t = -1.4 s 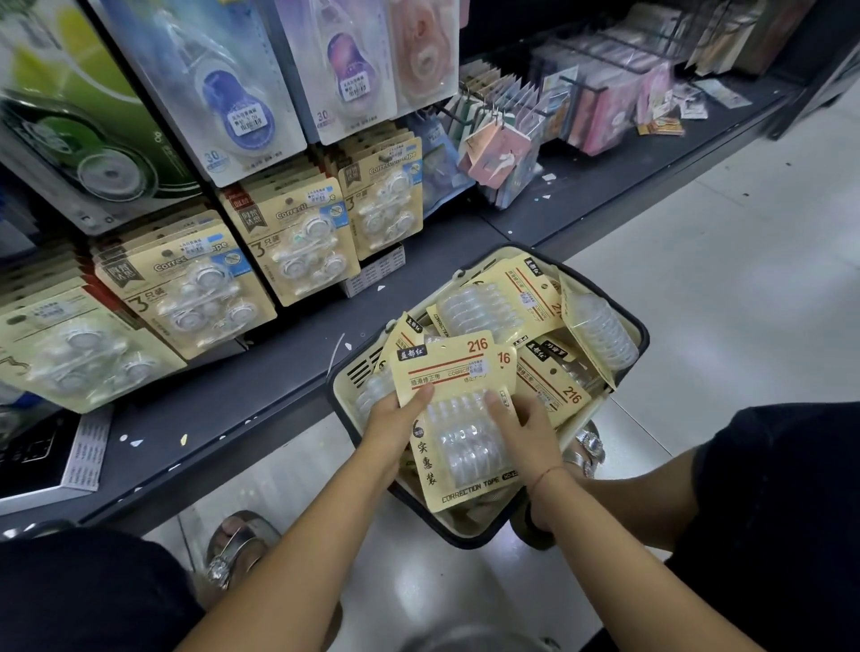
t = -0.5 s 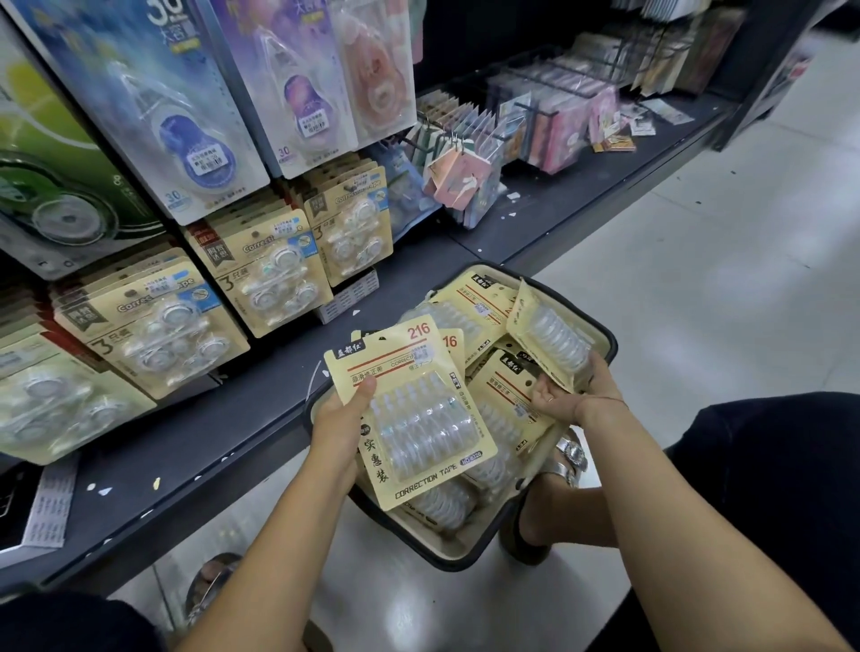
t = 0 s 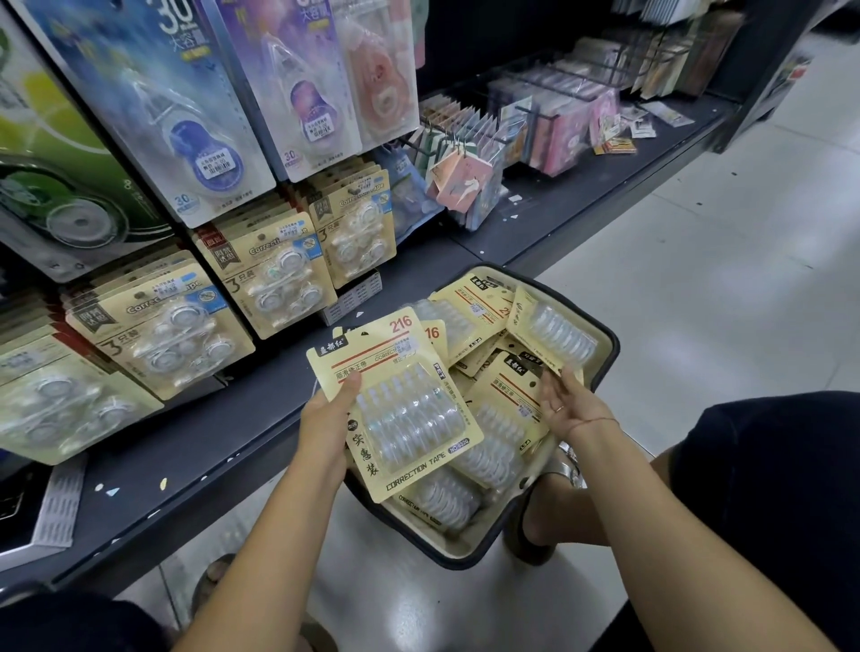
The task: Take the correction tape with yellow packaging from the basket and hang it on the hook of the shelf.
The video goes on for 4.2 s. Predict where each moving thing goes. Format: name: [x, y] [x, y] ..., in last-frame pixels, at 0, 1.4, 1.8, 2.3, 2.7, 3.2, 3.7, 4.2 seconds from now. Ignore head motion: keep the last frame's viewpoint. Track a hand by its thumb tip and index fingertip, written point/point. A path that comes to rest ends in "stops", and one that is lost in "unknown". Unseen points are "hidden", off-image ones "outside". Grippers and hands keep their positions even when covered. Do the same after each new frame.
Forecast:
yellow correction tape pack: [555, 333] [318, 174] outside outside outside outside hidden hidden
yellow correction tape pack: [395, 406] [130, 229] outside outside outside outside outside outside
yellow correction tape pack: [435, 341] [156, 91] outside hidden outside outside hidden outside
left hand: [359, 369]/[362, 369] outside unknown
right hand: [555, 364]/[552, 369] [388, 138]/[372, 160] outside outside outside outside outside outside

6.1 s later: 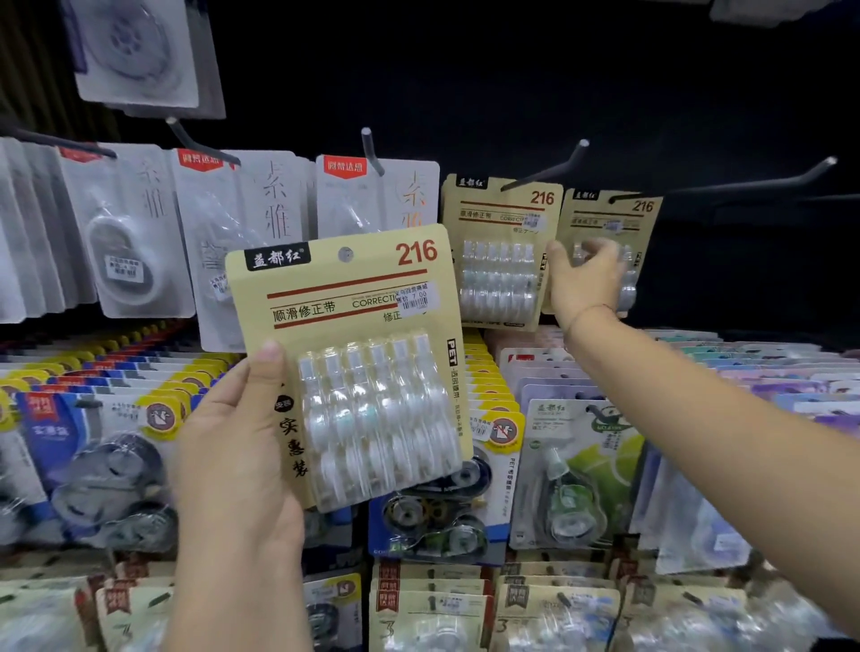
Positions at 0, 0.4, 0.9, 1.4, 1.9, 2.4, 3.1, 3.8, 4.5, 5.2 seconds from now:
yellow correction tape pack: [355, 368] [497, 350] [593, 271] [528, 262] [503, 257] [506, 270] stops
left hand: [276, 337]/[298, 335] [400, 324]/[428, 319] [470, 406]/[462, 390] [460, 405]/[461, 392] [445, 389]/[454, 395] outside outside outside outside outside
right hand: [552, 240]/[580, 242] [585, 303]/[559, 302] [657, 234]/[639, 234] [580, 248]/[561, 269] [551, 259]/[549, 266] outside outside outside outside outside

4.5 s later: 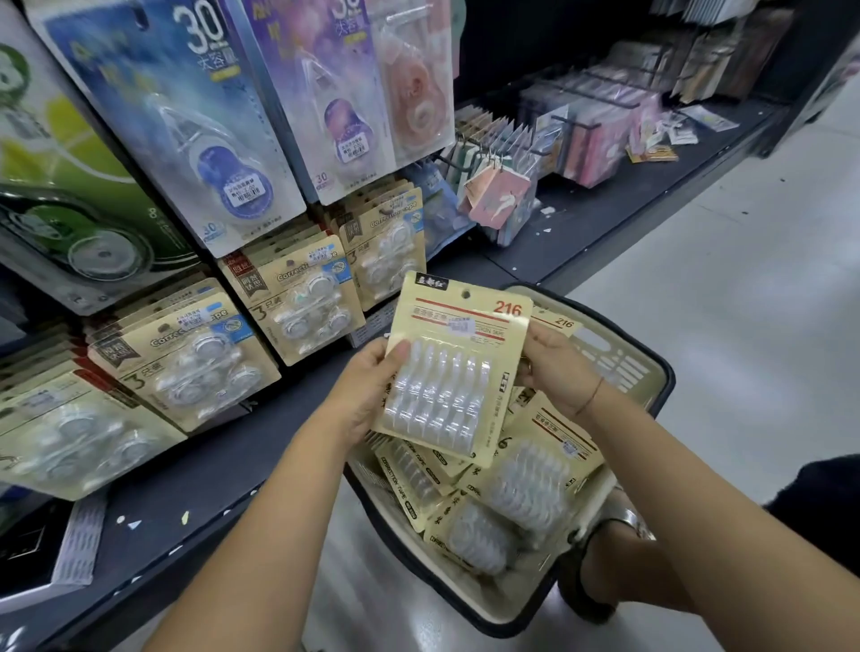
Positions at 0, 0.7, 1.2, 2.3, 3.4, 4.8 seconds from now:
yellow correction tape pack: [407, 409] [358, 342] [331, 342] outside outside outside
yellow correction tape pack: [451, 368] [416, 378] [390, 378] [106, 217] outside outside
yellow correction tape pack: [535, 468] [539, 455] [540, 432] outside outside hidden
left hand: [412, 344]/[412, 350] [378, 358]/[379, 371] [350, 363]/[351, 375] outside unknown
right hand: [505, 329]/[486, 331] [573, 422]/[585, 393] [552, 388]/[558, 382] outside outside unknown

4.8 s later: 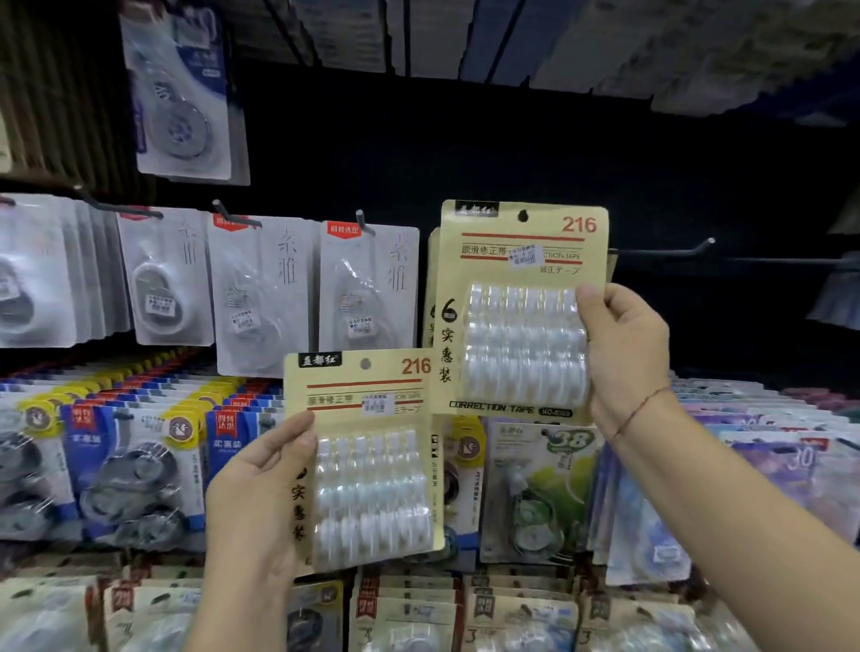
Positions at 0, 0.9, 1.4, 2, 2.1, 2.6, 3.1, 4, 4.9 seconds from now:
yellow correction tape pack: [363, 460] [354, 455] [482, 361] [506, 338] [505, 336] [471, 323] stops
yellow correction tape pack: [519, 312] [493, 317] [493, 317] hidden hidden hidden hidden hidden hidden
left hand: [317, 432]/[313, 408] [303, 423]/[298, 404] [386, 310]/[354, 279] [377, 237]/[370, 209] [378, 237]/[370, 209] [402, 315]/[372, 280] outside outside outside
right hand: [580, 282]/[562, 285] [552, 311]/[576, 307] [529, 398]/[548, 342] [551, 339]/[565, 311] [547, 343]/[565, 314] [607, 450]/[623, 403] outside outside outside

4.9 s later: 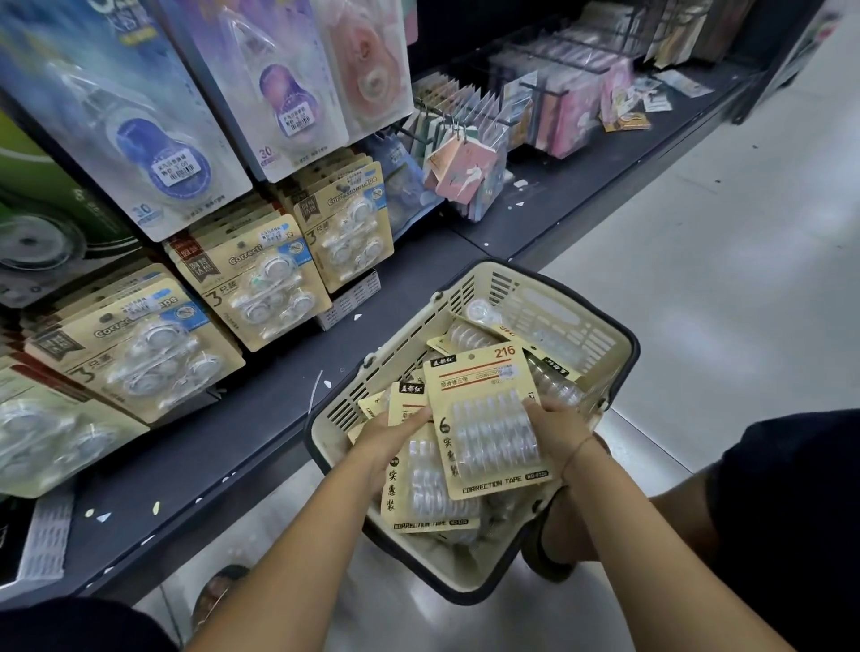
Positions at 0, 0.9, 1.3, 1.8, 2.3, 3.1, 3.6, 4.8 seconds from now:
yellow correction tape pack: [423, 464] [466, 376] [378, 314] [334, 310] [320, 316] hidden hidden outside
yellow correction tape pack: [489, 421] [428, 432] [331, 378] [285, 380] [294, 396] outside outside outside
yellow correction tape pack: [554, 383] [542, 384] [497, 373] [459, 466] [451, 487] hidden outside outside
left hand: [444, 402]/[425, 410] [404, 402]/[400, 406] [302, 348]/[298, 346] [253, 350]/[248, 346] [259, 371]/[258, 370] outside outside outside
right hand: [527, 398]/[510, 398] [553, 359]/[555, 371] [444, 382]/[449, 397] [468, 397]/[483, 368] [472, 453]/[494, 452] outside outside outside

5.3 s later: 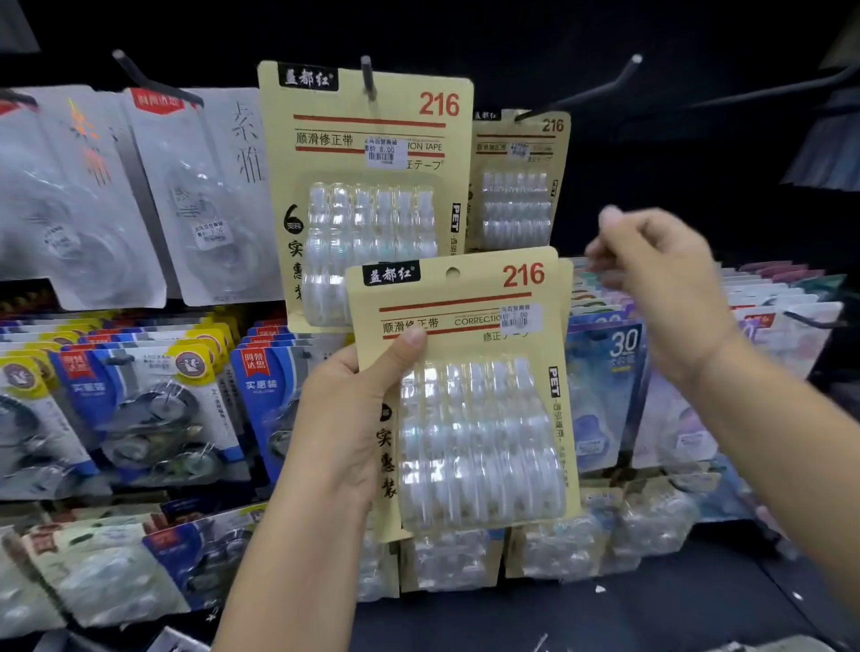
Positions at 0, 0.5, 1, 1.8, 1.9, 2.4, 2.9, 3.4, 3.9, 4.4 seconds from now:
yellow correction tape pack: [564, 296] [515, 332] [468, 367] [475, 401] [465, 396] [393, 399] [421, 392] [442, 383] [476, 388] [596, 354]
yellow correction tape pack: [466, 397] [578, 442] [675, 355] [664, 192] [659, 189] [638, 183] [593, 192] [524, 184] [522, 156] [522, 156]
left hand: [421, 329]/[421, 324] [478, 334]/[495, 336] [448, 319]/[471, 320] [410, 323]/[422, 325] [400, 322]/[412, 324] [328, 320]/[338, 317] [354, 310]/[364, 306] [381, 316]/[397, 313] [409, 319]/[429, 320] [447, 226]/[482, 224]
right hand: [600, 210]/[591, 236] [599, 327]/[585, 308] [716, 281]/[696, 285] [708, 144]/[700, 151] [703, 144]/[694, 151] [692, 152]/[682, 155] [652, 155]/[643, 155] [573, 158]/[570, 162] [577, 181]/[596, 173] [676, 297]/[647, 278]

